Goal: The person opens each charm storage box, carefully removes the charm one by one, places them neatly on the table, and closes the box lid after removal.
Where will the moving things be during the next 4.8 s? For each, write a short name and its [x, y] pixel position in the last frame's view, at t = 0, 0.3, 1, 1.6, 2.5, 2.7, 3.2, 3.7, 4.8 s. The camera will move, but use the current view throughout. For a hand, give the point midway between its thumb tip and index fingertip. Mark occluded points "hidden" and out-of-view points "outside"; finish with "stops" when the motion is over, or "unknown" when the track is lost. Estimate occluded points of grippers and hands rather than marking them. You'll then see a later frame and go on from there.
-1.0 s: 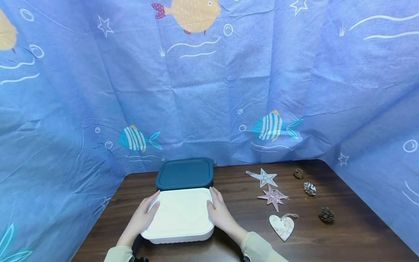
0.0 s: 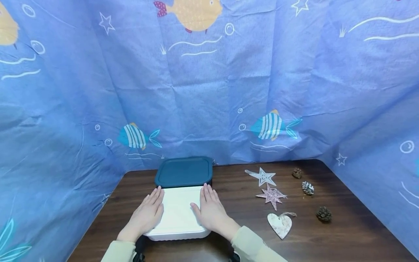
left hand: [163, 198] [163, 199] [163, 199] [164, 197] [154, 201] [152, 207] [152, 210] [155, 205] unknown
right hand: [196, 198] [196, 198] [197, 198] [197, 196] [207, 203] [208, 206] [208, 207] [215, 198] unknown

